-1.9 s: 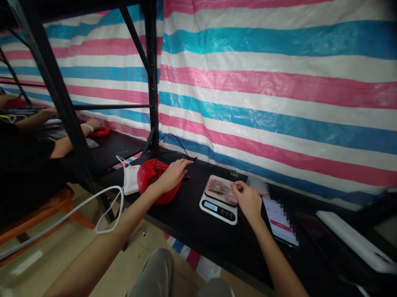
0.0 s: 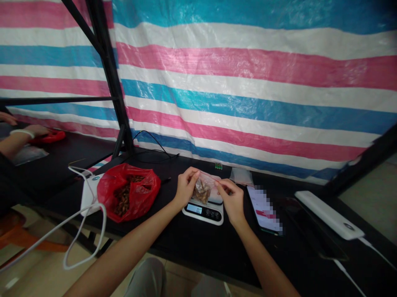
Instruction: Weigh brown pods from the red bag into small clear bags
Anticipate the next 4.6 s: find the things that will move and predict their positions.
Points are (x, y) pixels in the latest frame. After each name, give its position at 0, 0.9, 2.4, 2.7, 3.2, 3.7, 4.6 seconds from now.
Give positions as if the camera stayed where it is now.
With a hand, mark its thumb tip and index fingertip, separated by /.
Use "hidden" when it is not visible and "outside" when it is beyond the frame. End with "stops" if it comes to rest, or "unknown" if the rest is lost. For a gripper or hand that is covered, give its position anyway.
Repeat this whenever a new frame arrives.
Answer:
small clear zip bag: (205, 188) (209, 191) (209, 197) (207, 198) (205, 196) (256, 172) (274, 183)
left hand: (200, 173)/(200, 177) (206, 178)/(206, 179) (211, 184)/(211, 184) (211, 184)/(212, 186) (208, 183)/(210, 184) (179, 160)/(182, 165) (188, 163)/(190, 172)
right hand: (216, 183)/(215, 185) (219, 182)/(218, 183) (213, 184)/(214, 186) (213, 186)/(213, 188) (214, 186)/(215, 190) (270, 169)/(268, 170) (247, 182)/(245, 181)

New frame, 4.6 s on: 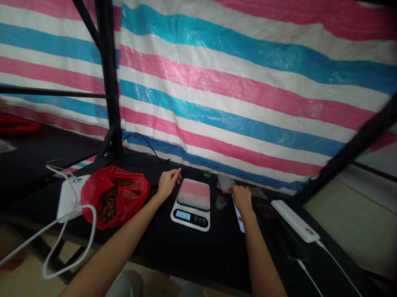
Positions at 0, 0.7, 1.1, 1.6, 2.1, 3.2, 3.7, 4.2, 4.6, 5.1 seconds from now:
small clear zip bag: (226, 184) (220, 178) (193, 182) (192, 182) (190, 183) (194, 190) (192, 186) (194, 186) (195, 193) (195, 192)
left hand: (180, 169)/(181, 179) (187, 176)/(186, 182) (198, 187)/(196, 192) (199, 188)/(199, 191) (198, 188)/(199, 192) (196, 196)/(196, 200) (196, 193)/(191, 198) (191, 192)/(189, 198) (193, 201)/(205, 193) (201, 199)/(203, 182)
right hand: (233, 191)/(231, 190) (225, 181)/(223, 179) (203, 191)/(198, 189) (201, 189)/(198, 187) (202, 190)/(198, 185) (207, 190)/(203, 188) (200, 192)/(198, 191) (203, 189)/(200, 187) stops

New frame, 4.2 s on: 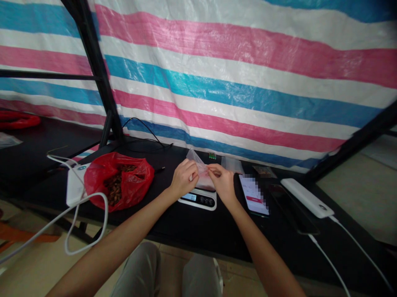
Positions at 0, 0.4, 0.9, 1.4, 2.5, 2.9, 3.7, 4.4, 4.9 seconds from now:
small clear zip bag: (198, 167) (199, 174) (200, 174) (200, 173) (200, 175) (199, 174) (205, 176) (199, 177) (199, 177)
left hand: (195, 173)/(194, 179) (198, 182)/(211, 174) (207, 180)/(207, 163) (207, 182)/(206, 160) (206, 180)/(206, 163) (205, 176)/(205, 162) (210, 177)/(205, 153) (188, 166)/(190, 160) (119, 204)/(105, 196)

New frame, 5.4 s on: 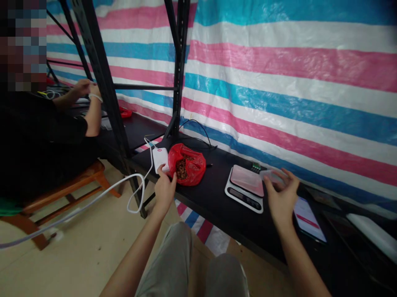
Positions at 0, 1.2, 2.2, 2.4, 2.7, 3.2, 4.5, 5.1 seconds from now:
small clear plastic cup: (268, 177) (217, 163) (204, 172) (202, 173) (199, 171) (199, 166) (258, 166) (258, 169)
red plastic bag of brown pods: (187, 165) (195, 166) (197, 171) (198, 172) (197, 170) (196, 169) (191, 155) (191, 163)
left hand: (175, 173)/(165, 166) (199, 177)/(204, 176) (179, 166)/(181, 160) (180, 164)/(183, 161) (181, 161)/(186, 159) (177, 157)/(181, 150) (192, 151)/(193, 154) (213, 172)/(214, 159)
right hand: (263, 177)/(280, 168) (213, 165)/(215, 153) (205, 176)/(200, 168) (201, 176)/(197, 167) (198, 174)/(195, 165) (195, 168)/(196, 161) (261, 169)/(259, 161) (260, 174)/(258, 165)

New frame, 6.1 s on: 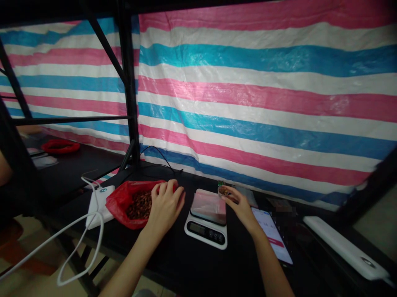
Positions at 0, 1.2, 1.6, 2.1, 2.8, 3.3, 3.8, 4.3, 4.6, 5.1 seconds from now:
small clear zip bag: (208, 205) (207, 196) (207, 194) (206, 194) (207, 207) (198, 208) stops
small clear plastic cup: (223, 191) (221, 191) (221, 192) (218, 191) (223, 189) (140, 201) (154, 202) (153, 201) (152, 199) (192, 183)
red plastic bag of brown pods: (138, 204) (142, 202) (142, 202) (142, 202) (142, 202) (143, 204) (155, 204) (156, 202) (155, 201) (145, 201)
left hand: (183, 194)/(184, 190) (214, 204)/(215, 187) (214, 204)/(214, 188) (214, 203)/(214, 189) (210, 214)/(213, 200) (129, 207)/(127, 192) (140, 196)/(142, 192) (139, 188)/(144, 184) (137, 188)/(139, 183) (160, 195)/(162, 185)
right hand: (222, 197)/(222, 187) (220, 197)/(223, 184) (220, 196)/(219, 186) (218, 197)/(218, 186) (223, 194)/(226, 185) (145, 206)/(139, 197) (157, 202)/(154, 196) (152, 207)/(148, 198) (148, 204)/(146, 194) (195, 187)/(194, 175)

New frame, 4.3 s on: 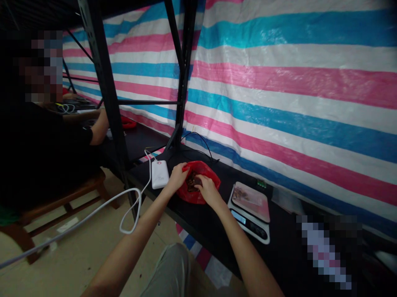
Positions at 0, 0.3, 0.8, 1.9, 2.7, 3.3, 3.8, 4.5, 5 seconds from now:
small clear zip bag: (249, 200) (249, 200) (249, 200) (252, 192) (253, 189) (254, 185) (250, 201) stops
small clear plastic cup: (197, 181) (198, 179) (242, 175) (270, 186) (269, 186) (276, 186) (275, 189) (199, 188) (198, 188)
left hand: (188, 167)/(191, 165) (186, 167)/(188, 164) (214, 179)/(217, 171) (259, 195)/(259, 182) (263, 191)/(262, 181) (263, 193)/(260, 176) (228, 181)/(229, 170) (177, 175)/(178, 173) (183, 171)/(185, 173)
right hand: (196, 186)/(193, 177) (194, 183)/(193, 174) (246, 179)/(244, 168) (275, 190)/(274, 183) (273, 193)/(276, 182) (278, 192)/(285, 184) (280, 193)/(281, 191) (198, 193)/(193, 186) (196, 191)/(197, 188)

